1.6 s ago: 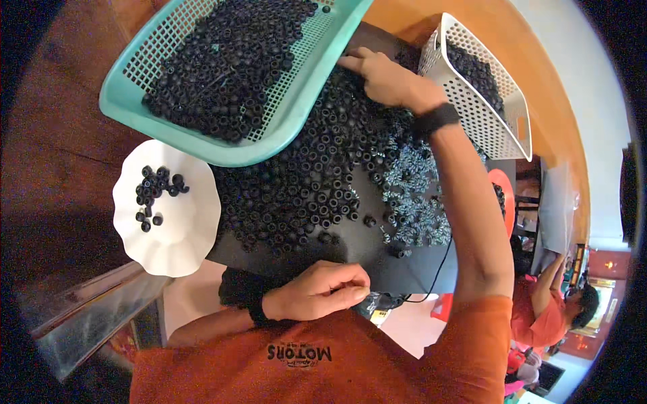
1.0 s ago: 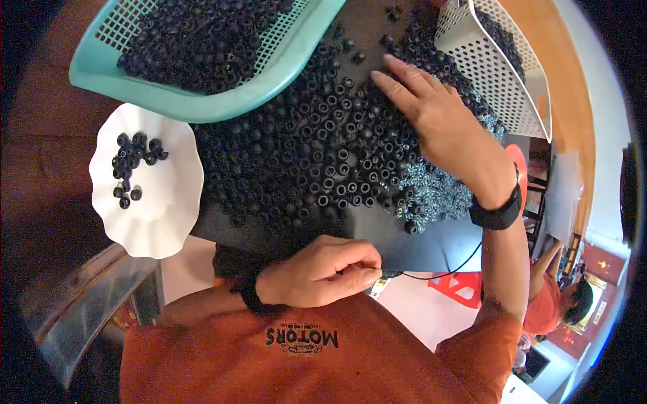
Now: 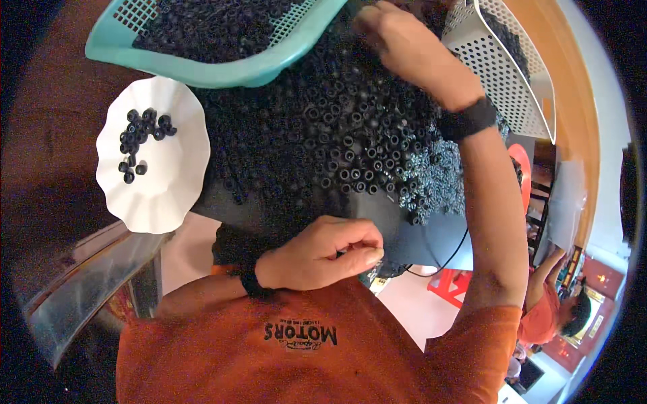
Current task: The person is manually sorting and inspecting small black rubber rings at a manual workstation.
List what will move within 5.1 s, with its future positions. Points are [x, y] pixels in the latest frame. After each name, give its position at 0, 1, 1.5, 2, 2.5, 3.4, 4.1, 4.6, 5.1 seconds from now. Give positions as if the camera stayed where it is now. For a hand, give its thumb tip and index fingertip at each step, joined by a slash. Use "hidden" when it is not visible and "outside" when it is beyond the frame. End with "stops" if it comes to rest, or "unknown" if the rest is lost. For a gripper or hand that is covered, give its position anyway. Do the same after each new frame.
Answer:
small black ring: hidden [376, 250] [379, 259] [380, 266] hidden hidden [369, 265] [377, 279] [385, 269]
small black insert: hidden [394, 256] [384, 269] [379, 274] hidden hidden hidden hidden hidden
left hand: [377, 258]/[376, 256] [368, 239]/[379, 245] [371, 256]/[376, 257] [372, 266]/[377, 260] [365, 282]/[370, 274] [365, 267]/[353, 274] [367, 254]/[369, 268] [375, 262]/[377, 268] [381, 256]/[379, 266]
right hand: [381, 37]/[372, 29] [386, 266]/[401, 252] [377, 278]/[394, 267] [370, 284]/[388, 273] [362, 291]/[372, 244] [360, 274]/[359, 254] [381, 286]/[393, 239] [368, 291]/[379, 267] [373, 278]/[391, 253]

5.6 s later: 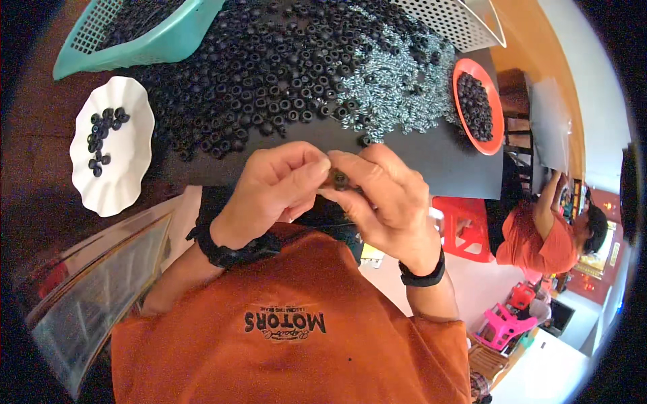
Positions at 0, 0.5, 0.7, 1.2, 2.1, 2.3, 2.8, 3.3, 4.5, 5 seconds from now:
small black ring: [340, 180] [339, 172] [335, 170] [355, 179] hidden hidden hidden hidden hidden hidden
small black ring: hidden hidden hidden hidden hidden hidden hidden hidden [316, 146] [300, 147]
left hand: [322, 163]/[326, 181] [330, 160]/[332, 175] [328, 158]/[329, 175] [316, 156]/[321, 176] [317, 163]/[324, 182] [331, 180]/[332, 188] [325, 186]/[325, 186] [323, 183]/[320, 185] [290, 132]/[320, 132] [280, 139]/[300, 138]
right hand: [334, 191]/[336, 156] [332, 187]/[336, 155] [327, 188]/[333, 153] [345, 190]/[357, 167] [487, 110]/[486, 92] [424, 87]/[419, 58] [324, 37]/[306, 22] [314, 10]/[303, 5] [320, 165]/[318, 134] [324, 134]/[312, 102]

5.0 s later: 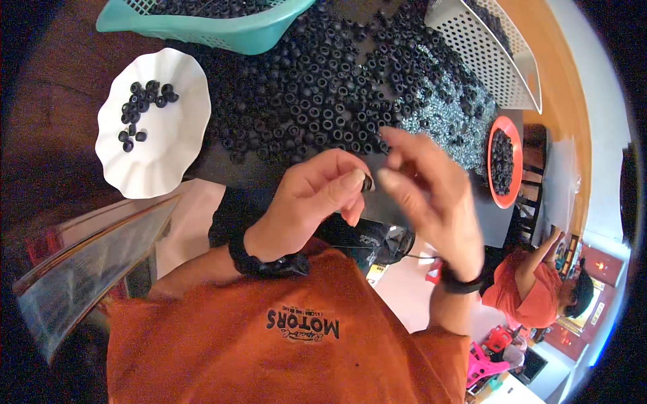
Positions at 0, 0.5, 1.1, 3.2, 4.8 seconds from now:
small black ring: [367, 183] hidden hidden [386, 209] [381, 199]
left hand: [352, 172]/[367, 173] [360, 191]/[366, 196] [356, 191]/[364, 193] [380, 198]/[381, 209] [376, 187]/[377, 197]
right hand: [391, 176]/[388, 145] [373, 54]/[366, 39] [423, 88]/[416, 75] [460, 150]/[455, 139] [453, 168]/[453, 169]

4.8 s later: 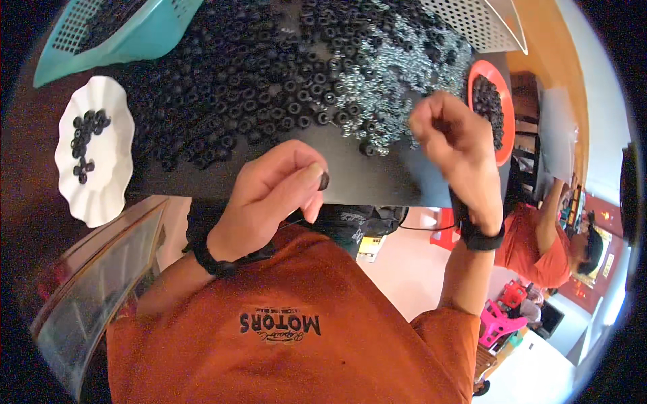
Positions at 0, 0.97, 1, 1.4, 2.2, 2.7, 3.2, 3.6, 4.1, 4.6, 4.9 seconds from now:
small black ring: [322, 181] [315, 170] [314, 170] [305, 178] hidden hidden hidden [309, 181] [312, 186] [309, 187] [303, 188]
small black insert: hidden hidden hidden hidden hidden hidden [296, 20] [342, 165] [346, 197] [334, 198] [329, 199]
left hand: [312, 168]/[320, 179] [301, 158]/[319, 174] [302, 158]/[322, 170] [291, 172]/[310, 177] [313, 198]/[319, 200] [312, 190]/[322, 195] [300, 180]/[314, 184] [297, 168]/[311, 177] [300, 174]/[311, 180] [292, 174]/[315, 186] [286, 174]/[314, 187]
right hand: [420, 127]/[420, 128] [316, 180]/[328, 161] [305, 178]/[322, 157] [324, 159]/[322, 140] outside outside [298, 4]/[303, 3] [339, 173]/[339, 163] [341, 205]/[353, 189] [337, 208]/[339, 189] [332, 210]/[336, 190]

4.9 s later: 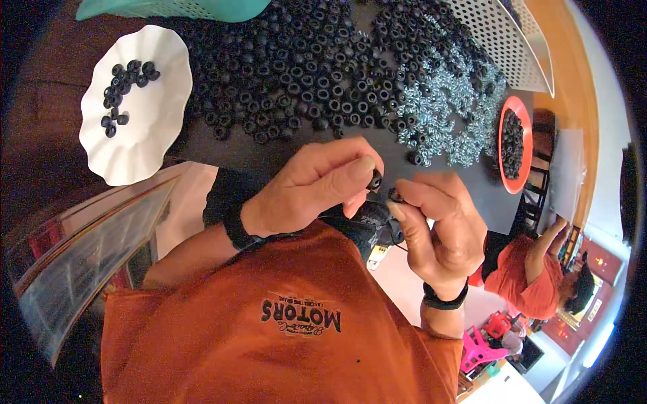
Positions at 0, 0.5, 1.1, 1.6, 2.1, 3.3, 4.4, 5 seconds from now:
small black ring: [374, 181] [377, 187] [377, 189] [378, 191] [376, 192] [371, 194] [373, 185] [376, 191]
small black insert: [395, 195] [386, 199] [385, 204] [383, 206] [379, 204] [371, 207] [376, 203] [378, 201]
left hand: [367, 164]/[378, 183] [373, 177]/[377, 190] [374, 181]/[372, 194] [370, 183]/[374, 195] [371, 184]/[373, 195] [365, 174]/[367, 195] [370, 154]/[372, 190] [373, 164]/[371, 190]
right hand: [393, 206]/[407, 187] [384, 212]/[397, 190] [378, 214]/[399, 202] [377, 216]/[395, 201] [375, 215]/[391, 201] [364, 219]/[381, 206] [367, 215]/[387, 205] [375, 217]/[389, 201]

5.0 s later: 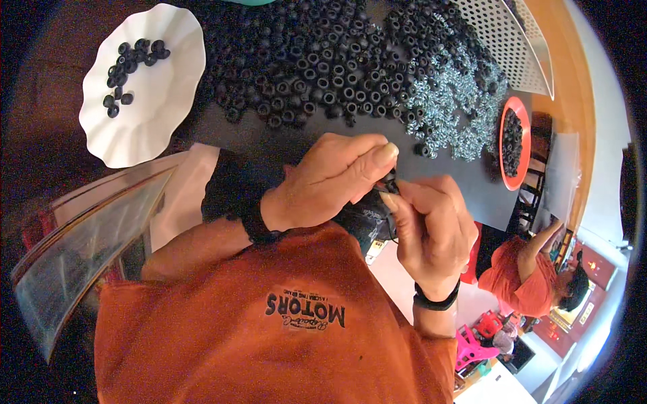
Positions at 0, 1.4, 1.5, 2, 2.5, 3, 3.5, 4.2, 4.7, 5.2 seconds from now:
small black ring: [389, 177] [383, 175] [386, 167] [390, 173] [389, 161] hidden hidden hidden [409, 177] [405, 191]
left hand: [388, 149]/[382, 177] [385, 147]/[383, 179] [385, 138]/[384, 173] [383, 154]/[380, 175] [382, 158]/[381, 162] [379, 148]/[376, 176] [388, 168]/[385, 165] [396, 159]/[391, 187] [396, 140]/[405, 177] [412, 162]/[402, 197]
right hand: [387, 203]/[404, 187] [376, 188]/[381, 157] [385, 183]/[391, 149] [387, 186]/[399, 187] [389, 179]/[393, 177] [382, 177]/[391, 175] [411, 179]/[397, 190] [405, 183]/[385, 157] [439, 188]/[424, 136] [381, 208]/[409, 189]

